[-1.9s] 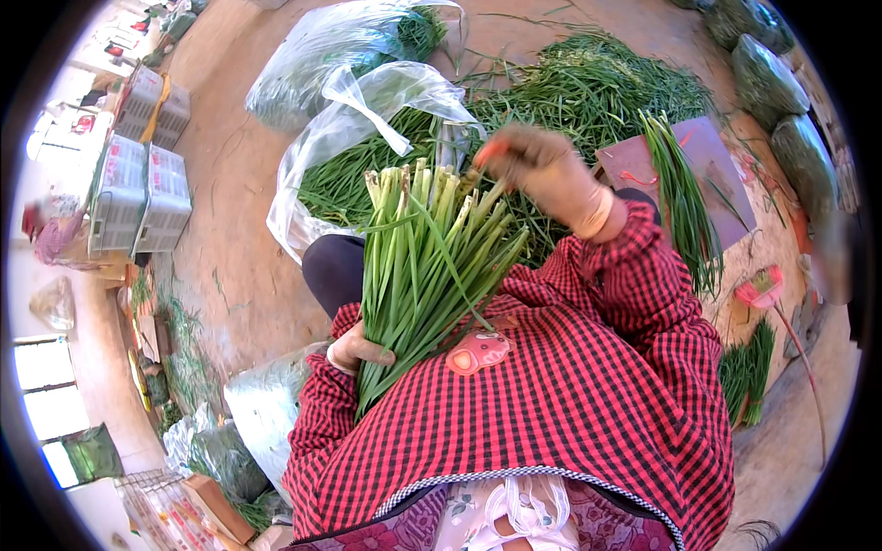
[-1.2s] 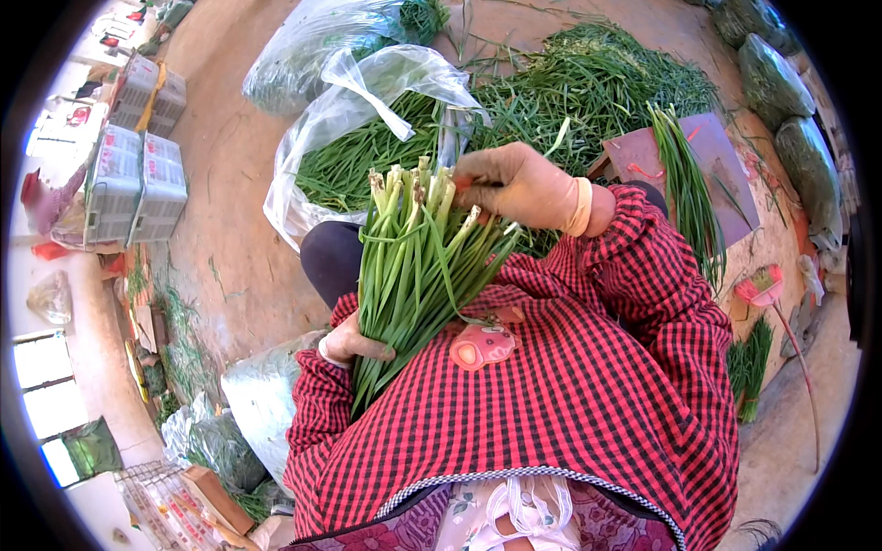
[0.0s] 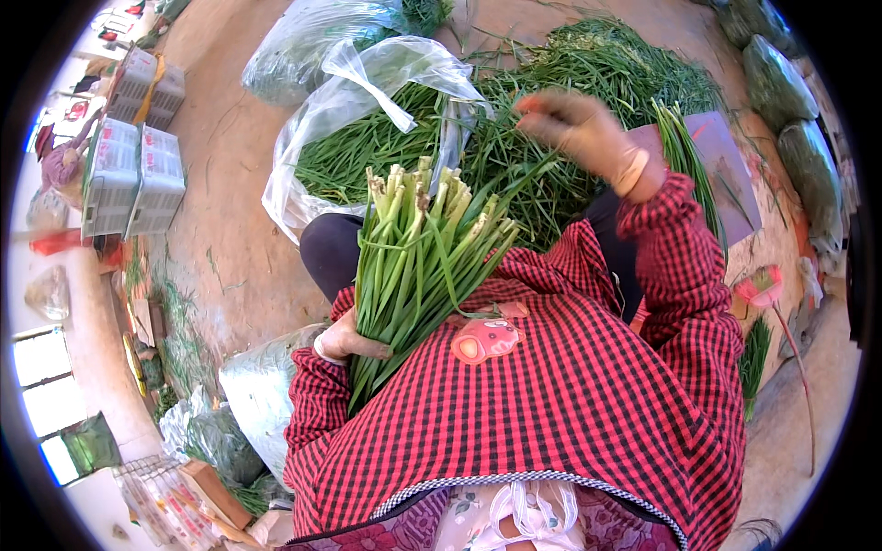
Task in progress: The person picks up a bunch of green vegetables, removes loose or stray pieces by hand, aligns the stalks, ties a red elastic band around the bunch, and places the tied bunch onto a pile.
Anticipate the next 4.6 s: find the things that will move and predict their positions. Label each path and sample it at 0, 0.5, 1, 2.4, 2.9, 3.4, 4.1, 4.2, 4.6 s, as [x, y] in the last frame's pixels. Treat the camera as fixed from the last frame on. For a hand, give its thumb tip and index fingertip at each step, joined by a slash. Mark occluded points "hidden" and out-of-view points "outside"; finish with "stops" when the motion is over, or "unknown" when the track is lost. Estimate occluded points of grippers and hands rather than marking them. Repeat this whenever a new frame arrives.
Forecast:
bunch of green chives: [416, 264] [418, 267] [417, 269] [416, 250] [418, 248] [410, 243] [419, 248] stops
left hand: [382, 360]/[406, 310] [390, 359]/[411, 300] [382, 361]/[402, 302] [408, 335]/[416, 281] [403, 321]/[394, 263] [380, 304]/[370, 242] [370, 292]/[380, 237] [371, 293]/[386, 238] [369, 290]/[384, 244]
right hand: [530, 126]/[527, 113] [476, 198]/[480, 203] [632, 43]/[624, 42] [468, 188]/[469, 151] [508, 116]/[502, 61] [568, 104]/[562, 94] [516, 144]/[513, 138] [549, 108]/[545, 104] [506, 183]/[495, 169]

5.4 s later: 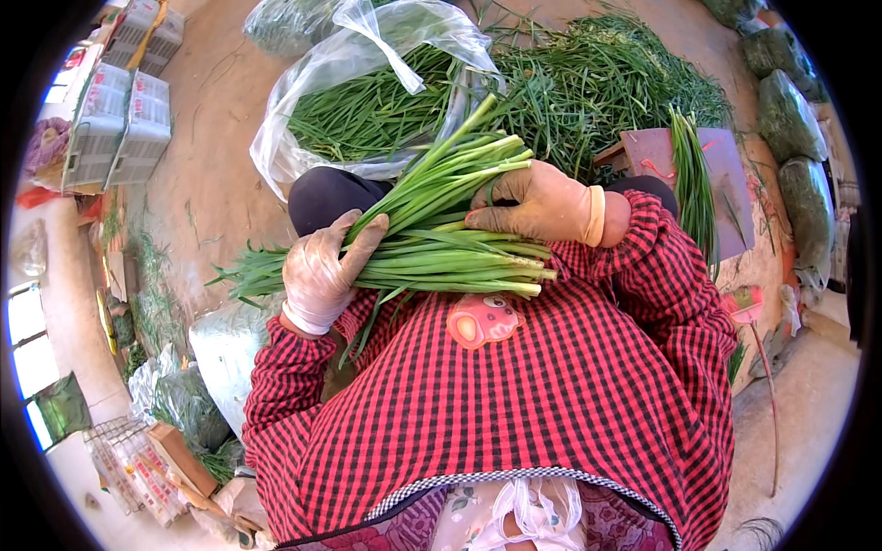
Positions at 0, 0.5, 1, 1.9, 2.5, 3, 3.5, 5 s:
bunch of green chives: [420, 231] [422, 236] [419, 229] [368, 182] [378, 184] [371, 184] [371, 128] [495, 154]
left hand: [358, 254]/[383, 215] [364, 264]/[365, 213] [373, 261]/[361, 206] [357, 267]/[382, 231] [364, 282]/[389, 243] [351, 281]/[383, 246] [386, 212]/[381, 163] [462, 50]/[479, 24]
right hand: [474, 224]/[478, 213] [584, 179]/[583, 173] [472, 187]/[457, 163] [482, 158]/[481, 125] [473, 112]/[470, 112] [501, 148]/[487, 119] [491, 146]/[484, 89] [511, 83]/[501, 42]

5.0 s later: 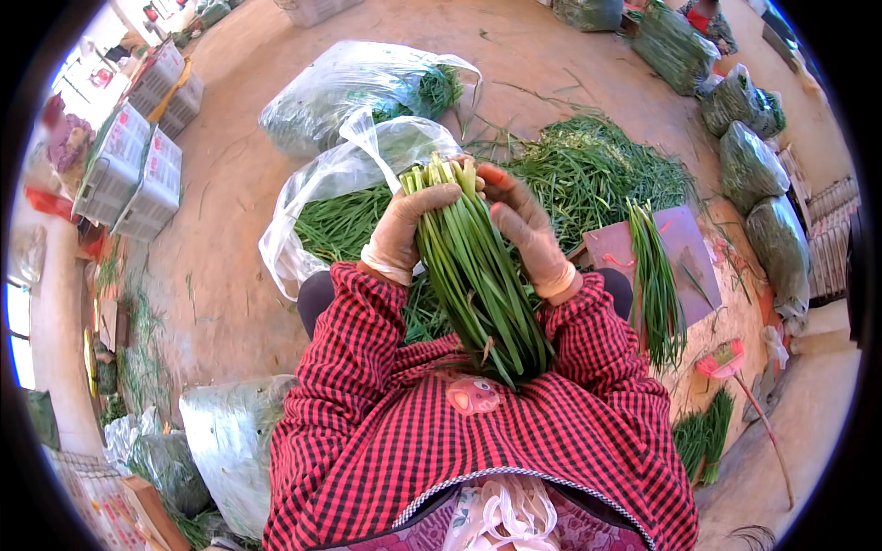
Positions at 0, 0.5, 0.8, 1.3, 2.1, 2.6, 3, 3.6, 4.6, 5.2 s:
bunch of green chives: [475, 269] [475, 272] [468, 279] [460, 267] [362, 219] [516, 251] [652, 355] [708, 331] [669, 320] [667, 321]
left hand: [452, 189]/[464, 162] [439, 192]/[462, 157] [420, 208]/[439, 176] [409, 165]/[421, 143] [365, 157]/[350, 128] [454, 167]/[487, 129] [513, 204]/[530, 186] [608, 242]/[608, 241] [636, 194]/[647, 195] [587, 167]/[576, 163]
right hand: [487, 212]/[481, 175] [487, 188]/[485, 183] [542, 164]/[529, 169] [469, 235]/[444, 214] [438, 249]/[457, 132] [484, 248]/[485, 190] [720, 342]/[728, 289] [708, 301]/[715, 281] [663, 288]/[671, 274] [665, 289]/[674, 274]

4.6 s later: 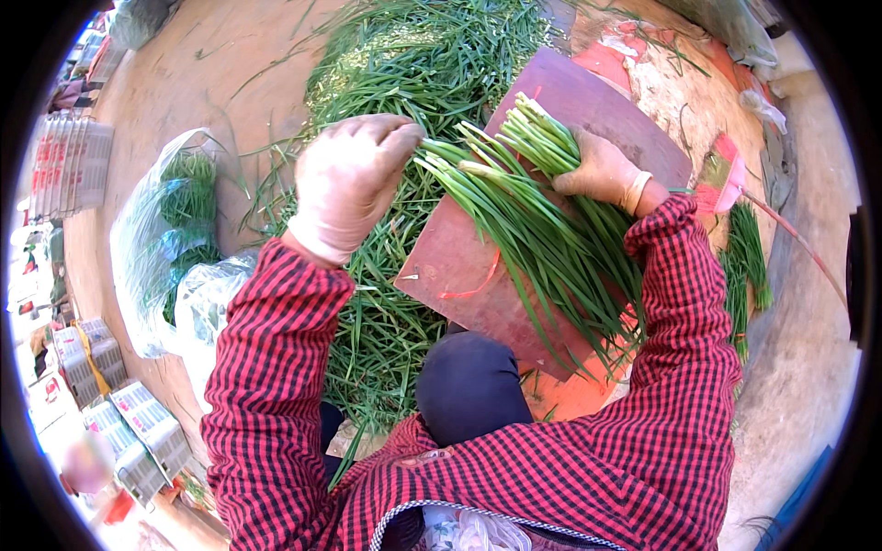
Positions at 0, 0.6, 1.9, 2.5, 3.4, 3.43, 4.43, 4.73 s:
bunch of green chives: [593, 207] [591, 208] [527, 248] [524, 232] [518, 235] [518, 234] [521, 230] [524, 224]
red elastic band: [475, 285] [475, 285] [475, 285] [472, 300] [467, 321] [459, 318] stops
left hand: [395, 143]/[411, 129] [343, 139]/[339, 135] [470, 212]/[474, 204] [496, 298]/[481, 282] [473, 313]/[468, 289] [464, 315]/[459, 291] [443, 200]/[445, 200] [425, 181]/[426, 179]
right hand: [555, 181]/[559, 144] [558, 179]/[563, 140] [488, 219]/[484, 168] [502, 133]/[524, 138] [521, 168]/[529, 149] [521, 165]/[530, 147] [494, 222]/[515, 161] [504, 204]/[524, 153]

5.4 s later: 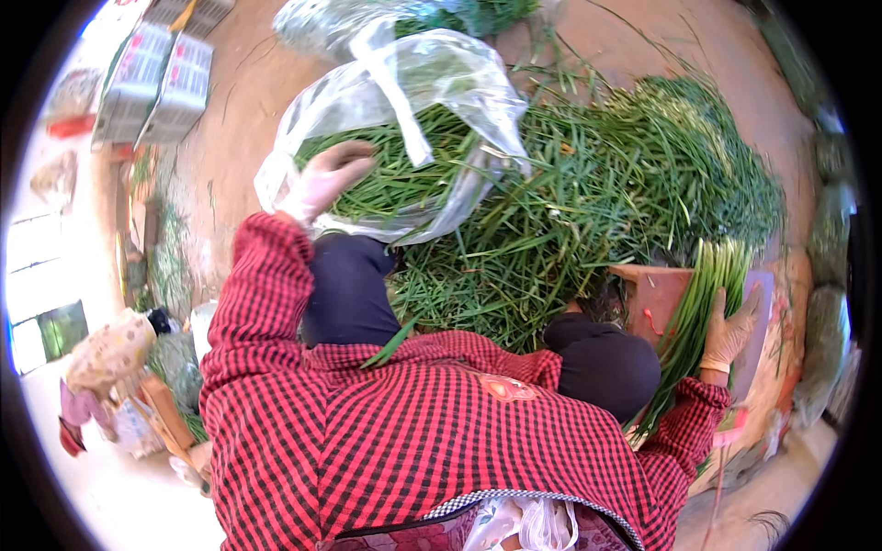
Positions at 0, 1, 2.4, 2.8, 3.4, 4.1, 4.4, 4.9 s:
bunch of green chives: hidden hidden [452, 100] [439, 85] [417, 95] [271, 116] [184, 148] [491, 270]
open clear plastic bag of chives: [393, 145] [383, 117] stops
left hand: [369, 163]/[371, 153] [273, 44]/[287, 40] [443, 111]/[440, 80] [438, 96]/[426, 65] [431, 106]/[406, 48] [250, 110]/[257, 104] [187, 146]/[200, 121] [427, 179]/[475, 180]
right hand: [721, 289]/[751, 280] outside [462, 85]/[481, 66] [491, 84]/[494, 87] [406, 65]/[409, 63] [432, 153]/[433, 106] [289, 137]/[304, 34] [475, 333]/[526, 219]

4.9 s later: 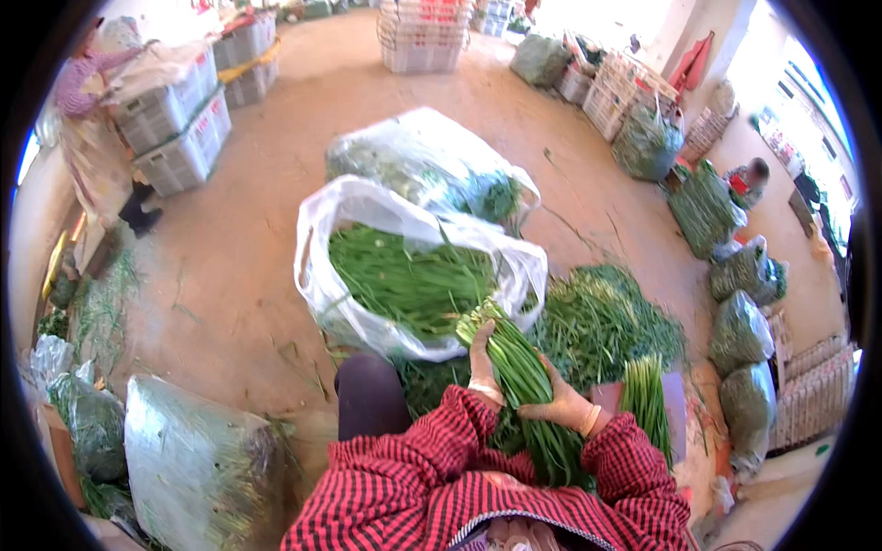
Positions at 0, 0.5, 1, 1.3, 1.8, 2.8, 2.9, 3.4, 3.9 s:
bunch of green chives: [524, 379] [555, 418] [532, 424] [535, 369] [491, 350] [452, 408] [455, 414] stops
left hand: [487, 324]/[515, 328] [531, 386]/[562, 407] [547, 416]/[553, 426] [544, 402]/[546, 399] [442, 431]/[450, 393] [435, 465]/[442, 425] [434, 474]/[443, 437] [430, 476]/[436, 450] [423, 473]/[430, 439]
right hand: [520, 415]/[538, 351] [539, 415]/[562, 381] [531, 453]/[550, 428] [554, 407]/[542, 398] [615, 305]/[574, 282] [522, 396]/[516, 375] [508, 413]/[500, 399] [528, 391]/[534, 377] [562, 370]/[566, 369]

